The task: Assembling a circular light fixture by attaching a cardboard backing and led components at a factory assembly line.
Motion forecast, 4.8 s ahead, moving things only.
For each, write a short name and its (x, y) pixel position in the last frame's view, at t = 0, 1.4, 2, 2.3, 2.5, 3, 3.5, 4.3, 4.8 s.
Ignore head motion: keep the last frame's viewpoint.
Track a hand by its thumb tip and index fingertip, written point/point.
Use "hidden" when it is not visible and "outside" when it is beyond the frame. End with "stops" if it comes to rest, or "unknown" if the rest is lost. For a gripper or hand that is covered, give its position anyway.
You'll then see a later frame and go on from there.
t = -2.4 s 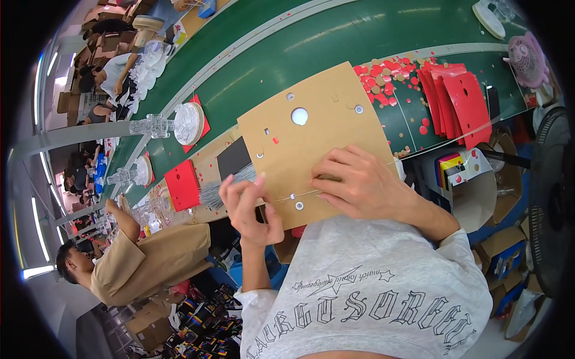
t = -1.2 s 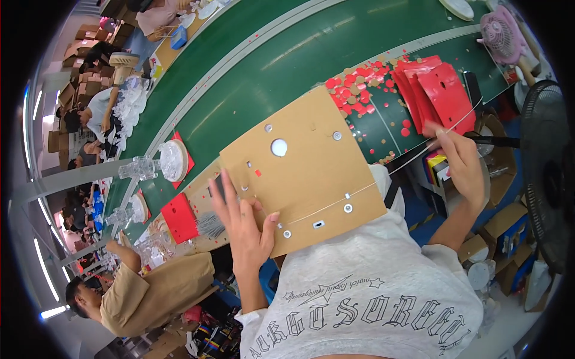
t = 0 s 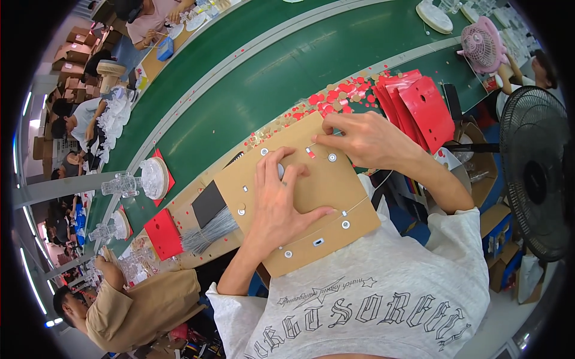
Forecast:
square cardboard backing, red on one side: (296, 193) (303, 191) (307, 186) (310, 186) (315, 182) (320, 178) (328, 175) stops
thin silver wire tie: (379, 186) (384, 184) (377, 181) (372, 197) (368, 136) (376, 136) (380, 132) stops
left hand: (327, 209)/(303, 154) (334, 206)/(314, 155) (309, 155)/(300, 135) (303, 156)/(299, 153) (274, 166)/(270, 166) (267, 168)/(244, 143) (279, 167)/(250, 134) stops
right hand: (342, 146)/(319, 138) (343, 150)/(331, 142) (346, 154)/(336, 142) (348, 171)/(337, 157) (349, 166)/(340, 154) (302, 160)/(286, 157) (318, 164)/(296, 150) (322, 162)/(296, 148) (316, 161)/(297, 149)

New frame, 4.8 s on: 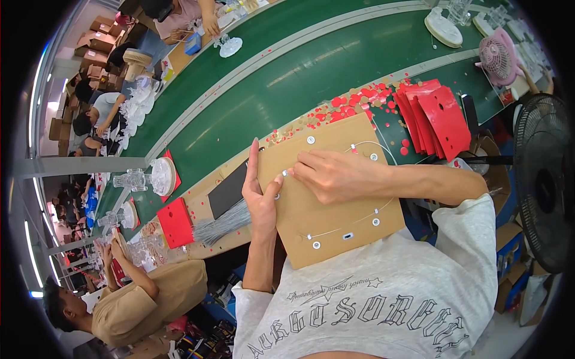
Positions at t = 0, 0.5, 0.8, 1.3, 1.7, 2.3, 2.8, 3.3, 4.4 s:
square cardboard backing, red on one side: (330, 189) (333, 187) (333, 186) (338, 184) (332, 180) (334, 180) (342, 178) (343, 169) (331, 182)
thin silver wire tie: (391, 154) (393, 157) (387, 149) (396, 189) (386, 158) (345, 221) (386, 142) (384, 139) (361, 149)
left hand: (281, 179)/(257, 141) (283, 179)/(259, 139) (285, 178)/(257, 139) (281, 173)/(272, 150) (268, 176)/(261, 162) (268, 169)/(269, 163) (292, 165)/(292, 159) (299, 156)/(301, 153) (276, 176)/(274, 178)
right hand: (319, 178)/(301, 164) (322, 180)/(319, 170) (327, 168)/(326, 158) (331, 164)/(319, 152) (380, 162)/(383, 147) (342, 161)/(333, 146) (340, 161)/(325, 146) (335, 155)/(317, 142) (378, 177)/(372, 150)

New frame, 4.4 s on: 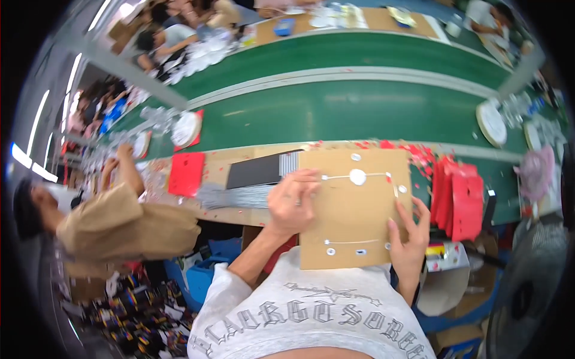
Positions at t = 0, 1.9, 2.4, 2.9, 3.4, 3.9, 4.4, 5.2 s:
square cardboard backing, red on one side: (356, 209) (341, 186) (341, 214) (340, 212) (345, 215) (342, 217) (341, 219) (349, 216)
thin silver wire tie: (395, 195) (353, 217) (348, 251) (338, 250) (341, 255) (341, 255) (346, 253) (352, 254)
left hand: (315, 180)/(312, 181) (323, 171)/(309, 144) (329, 177)/(321, 170) (320, 174)/(316, 171) (328, 180)/(327, 175) (331, 180)/(334, 176) (340, 184)/(340, 178) (348, 189)/(340, 179)
right hand: (393, 225)/(400, 202) (359, 156)/(375, 133) (367, 171)/(358, 157) (356, 164)/(356, 154) (360, 174)/(353, 168) (354, 179)/(352, 172) (358, 180)/(357, 176) (358, 173)/(360, 169)

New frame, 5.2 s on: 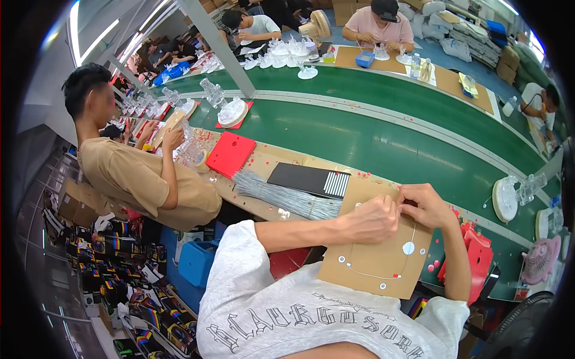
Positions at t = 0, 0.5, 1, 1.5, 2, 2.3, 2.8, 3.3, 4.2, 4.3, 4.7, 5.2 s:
square cardboard backing, red on one side: (380, 242) (381, 241) (381, 241) (381, 241) (381, 242) (381, 240) (380, 240) (383, 235) (407, 121) (405, 128) (425, 168) (422, 166)
round white light fixture with clear tower: hidden hidden hidden hidden hidden hidden hidden hidden (437, 139) (434, 141) (435, 163) (430, 152)
thin silver wire tie: (372, 276) (373, 274) (372, 273) (372, 275) (372, 275) (372, 274) (372, 273) (377, 268) (401, 135) hidden hidden hidden
left hand: (386, 220)/(383, 209) (385, 219)/(390, 208) (383, 215)/(402, 202) (381, 216)/(397, 205) (381, 218)/(391, 207) (381, 221)/(391, 207) (385, 228)/(392, 205) (388, 220)/(394, 198) (274, 188)/(284, 190) (278, 203)/(286, 204) (283, 214)/(290, 217) (309, 195)/(316, 200)
right hand: (400, 208)/(403, 206) (401, 207)/(404, 204) (397, 215)/(406, 212) (396, 215)/(405, 212) (397, 215)/(406, 213) (396, 208)/(417, 198) (397, 211)/(423, 195) (426, 228)/(430, 213) (434, 152)/(434, 135) (441, 150)/(439, 137) (433, 152)/(435, 152) (512, 134)/(517, 130)

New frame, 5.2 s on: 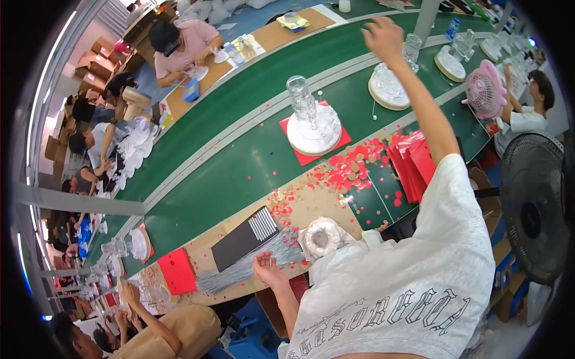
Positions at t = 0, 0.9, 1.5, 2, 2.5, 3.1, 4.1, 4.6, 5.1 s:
round white light fixture with clear tower: (394, 82) (393, 85) (390, 100) (291, 262) (219, 246) (214, 239) hidden hidden hidden
round white light fixture with clear tower: (454, 60) (454, 60) (454, 60) (454, 60) (454, 60) (454, 60) (450, 64) (437, 46) (300, 279)
left hand: (252, 258)/(260, 255) (261, 254)/(270, 248) (300, 229)/(293, 220) (326, 234)/(289, 222) (211, 251)/(190, 250) (157, 247)/(153, 231) (266, 283)/(259, 290) (321, 192)/(313, 187) (248, 325)/(242, 303)
right hand: (364, 38)/(367, 29) (407, 49)/(408, 36) (410, 60)/(405, 33) (326, 246)/(296, 233) (396, 159)/(392, 143) (423, 100)/(422, 96) (456, 42)/(459, 31) (439, 41)/(435, 22) (383, 222)/(372, 211)

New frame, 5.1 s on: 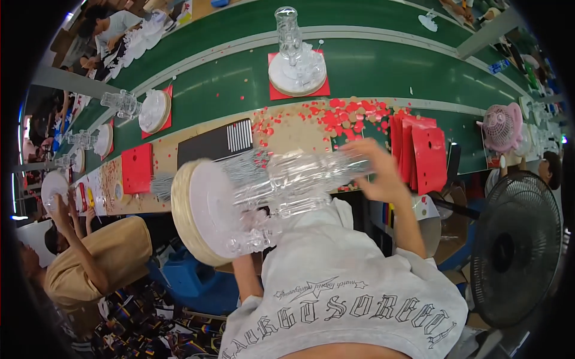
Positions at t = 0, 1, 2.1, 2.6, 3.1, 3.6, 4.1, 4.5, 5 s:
round white light fixture with clear tower: (243, 202) (280, 163) (279, 148) (280, 145) (229, 166) hidden hidden hidden hidden
square cardboard backing, red on one side: (429, 159) (429, 159) (429, 159) (424, 151) (302, 140) (287, 162) (280, 174) (282, 181) (280, 183)
left hand: (171, 250)/(172, 222) (213, 200)/(229, 183) (232, 186)/(228, 162) (240, 185)/(230, 159) (244, 198)/(232, 172) (232, 200)/(235, 174) (244, 174)/(219, 137) (246, 174)/(236, 132) (256, 170)/(240, 148)
right hand: (358, 175)/(351, 153) (284, 221)/(267, 196) (392, 147)/(417, 139) (424, 153)/(428, 146) (383, 123)/(370, 112) (330, 144)/(343, 116) (335, 159)/(349, 123) (333, 153)/(342, 113) (322, 157)/(322, 118)

